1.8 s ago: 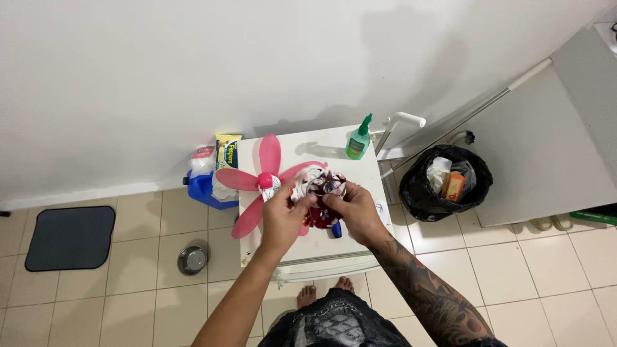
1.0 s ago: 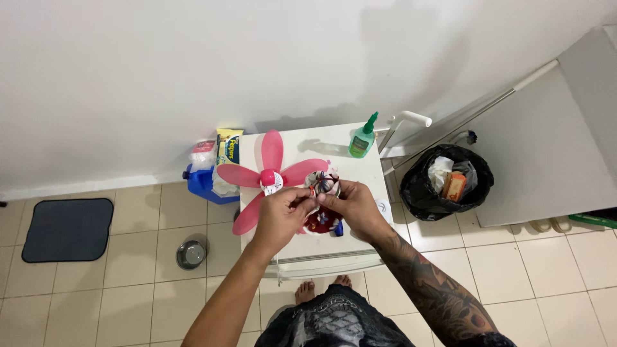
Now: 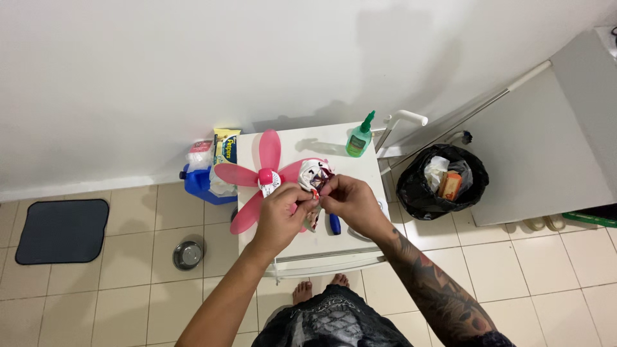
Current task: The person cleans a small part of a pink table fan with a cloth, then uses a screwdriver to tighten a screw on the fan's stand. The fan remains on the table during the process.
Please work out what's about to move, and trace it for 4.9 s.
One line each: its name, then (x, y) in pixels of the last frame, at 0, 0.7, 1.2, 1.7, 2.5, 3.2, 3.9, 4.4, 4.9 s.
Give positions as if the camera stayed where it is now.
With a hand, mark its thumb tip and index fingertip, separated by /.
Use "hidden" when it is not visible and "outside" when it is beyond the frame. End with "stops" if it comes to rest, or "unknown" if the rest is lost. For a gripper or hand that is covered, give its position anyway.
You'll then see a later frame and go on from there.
red and white patterned cloth: (314, 183) (319, 222) (312, 224) (318, 227) (317, 234) (319, 249) (328, 239) (336, 235) (341, 243)
left hand: (314, 203)/(310, 197) (319, 210)/(320, 200) (319, 214)/(317, 206) (322, 217)/(320, 210) (318, 220)/(316, 213) (322, 218)/(323, 216) (328, 220)/(326, 215) (333, 218)/(329, 211) (341, 229)/(340, 224)
right hand: (324, 202)/(323, 197) (328, 206)/(328, 203) (327, 212)/(327, 206) (329, 215)/(331, 209) (328, 220)/(331, 216) (332, 229)/(340, 220) (337, 223)/(342, 220) (340, 218)/(337, 213) (347, 225)/(345, 223)

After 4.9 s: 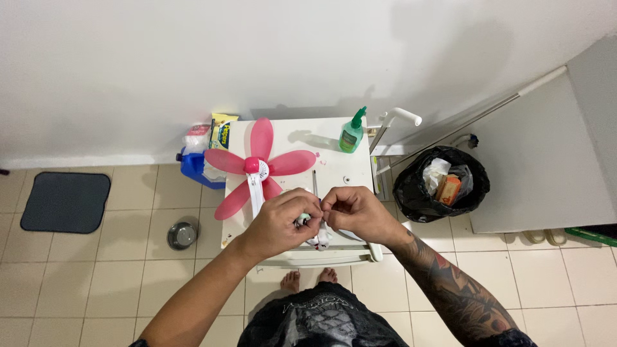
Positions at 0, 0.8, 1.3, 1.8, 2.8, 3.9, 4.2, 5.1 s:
red and white patterned cloth: (316, 234) (297, 207) (303, 202) (306, 184) stops
left hand: (318, 220)/(316, 215) (291, 190)/(291, 186) (287, 175)/(287, 173) (282, 185)/(284, 182) (298, 205)/(297, 198) (301, 213)/(302, 210) (301, 212)/(299, 205) (304, 213)/(304, 208)
right hand: (327, 217)/(325, 215) (304, 207)/(298, 194) (324, 198)/(318, 196) (310, 198)/(309, 192) (307, 204)/(307, 201) (312, 223)/(319, 217) (314, 213)/(316, 207) (313, 216)/(322, 210)

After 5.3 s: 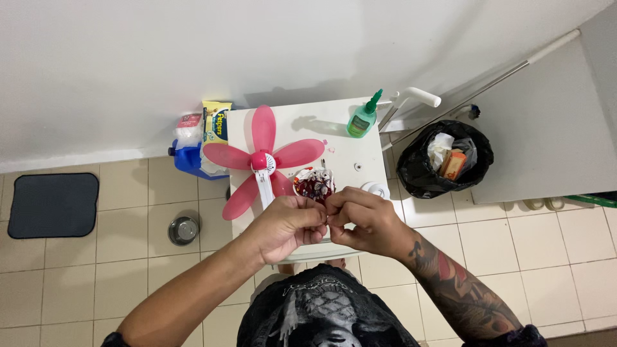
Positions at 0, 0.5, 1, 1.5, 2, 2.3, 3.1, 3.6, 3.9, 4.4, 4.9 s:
small metal screw: (327, 217) (326, 212) (328, 215) (326, 213) (324, 212) (324, 214) (321, 209) (321, 213) (321, 215) (319, 215) (331, 181)
right hand: (332, 229)/(345, 225) (337, 219)/(339, 212) (333, 222)/(336, 216) (330, 216)/(335, 211) (331, 220)/(334, 214) (331, 225)/(336, 216) (327, 216)/(331, 207) (327, 218)/(328, 212) (327, 222)/(332, 218) (326, 224)/(332, 217) (332, 221)/(339, 216)

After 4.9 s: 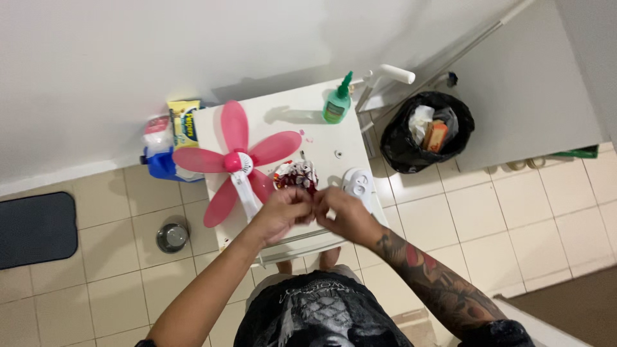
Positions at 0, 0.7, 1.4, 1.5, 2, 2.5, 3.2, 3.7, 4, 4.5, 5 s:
small metal screw: (312, 176) (320, 146) (322, 149) (322, 149) (323, 149) (318, 158) (306, 182) (289, 202) (286, 207) (287, 210) (295, 201)
small round white plastic knob: (338, 154) (339, 148) (339, 143) (341, 142) (339, 159) (336, 166) stops
left hand: (312, 205)/(312, 203) (317, 146)/(318, 142) (315, 146)/(318, 144) (314, 146)/(317, 143) (317, 153)/(320, 144) (321, 150)/(318, 148) (303, 184)/(301, 179) (284, 210)/(282, 204) (281, 214)/(276, 209) (282, 212)/(278, 209) (287, 209)/(282, 211)
right hand: (317, 217)/(323, 212) (336, 155)/(339, 142) (343, 142)/(338, 142) (345, 141)/(340, 141) (341, 157)/(340, 154) (344, 148)/(346, 144) (316, 187)/(312, 185) (296, 206)/(295, 201) (292, 209)/(292, 208) (291, 212)/(293, 209) (293, 220)/(298, 217)

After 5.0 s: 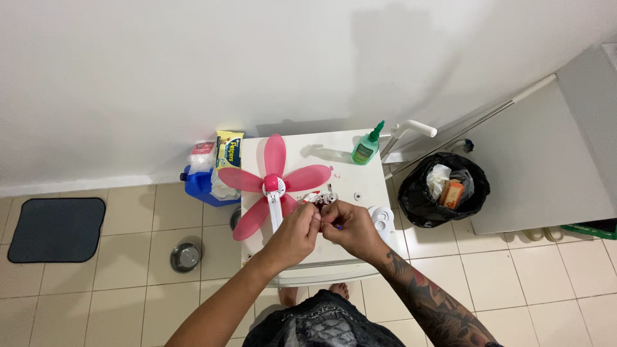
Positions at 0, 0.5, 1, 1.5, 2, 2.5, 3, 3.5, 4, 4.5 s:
red and white patterned cloth: (320, 201) (320, 201) (320, 201) (320, 201) (320, 201) (323, 205) (333, 199) (316, 206) (323, 192) (327, 207)
small metal screw: (324, 213) (328, 210) (331, 208) (323, 210) (344, 208) (344, 207) (336, 200) (323, 203) hidden hidden
left hand: (319, 215)/(314, 217) (316, 215)/(315, 230) (302, 213)/(300, 223) (321, 212)/(320, 209) (312, 202)/(300, 198) (304, 204)/(303, 200) (314, 202)/(323, 204) (308, 206)/(309, 198) (320, 216)/(319, 202) (316, 221)/(316, 213)
right hand: (323, 227)/(327, 225) (324, 228)/(329, 222) (334, 211)/(336, 203) (330, 210)/(325, 216) (352, 208)/(348, 210) (353, 208)/(349, 209) (342, 202)/(339, 202) (331, 207)/(328, 204) (326, 209)/(323, 207) (327, 214)/(323, 217)

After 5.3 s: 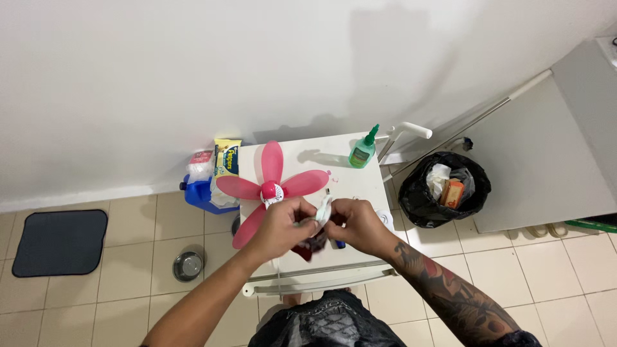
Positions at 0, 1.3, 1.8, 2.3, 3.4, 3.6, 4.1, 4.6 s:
red and white patterned cloth: (316, 229) (319, 229) (318, 247) (322, 229) (325, 233) (323, 241) (326, 230) (327, 239)
left hand: (316, 224)/(316, 219) (322, 229)/(314, 220) (322, 222)/(317, 210) (314, 219)/(305, 207) (320, 216)/(309, 208) (322, 216)/(314, 207) stops
right hand: (325, 226)/(327, 223) (331, 230)/(329, 225) (332, 229)/(331, 223) (332, 209)/(337, 185) (331, 220)/(330, 210) (334, 225)/(331, 215) stops

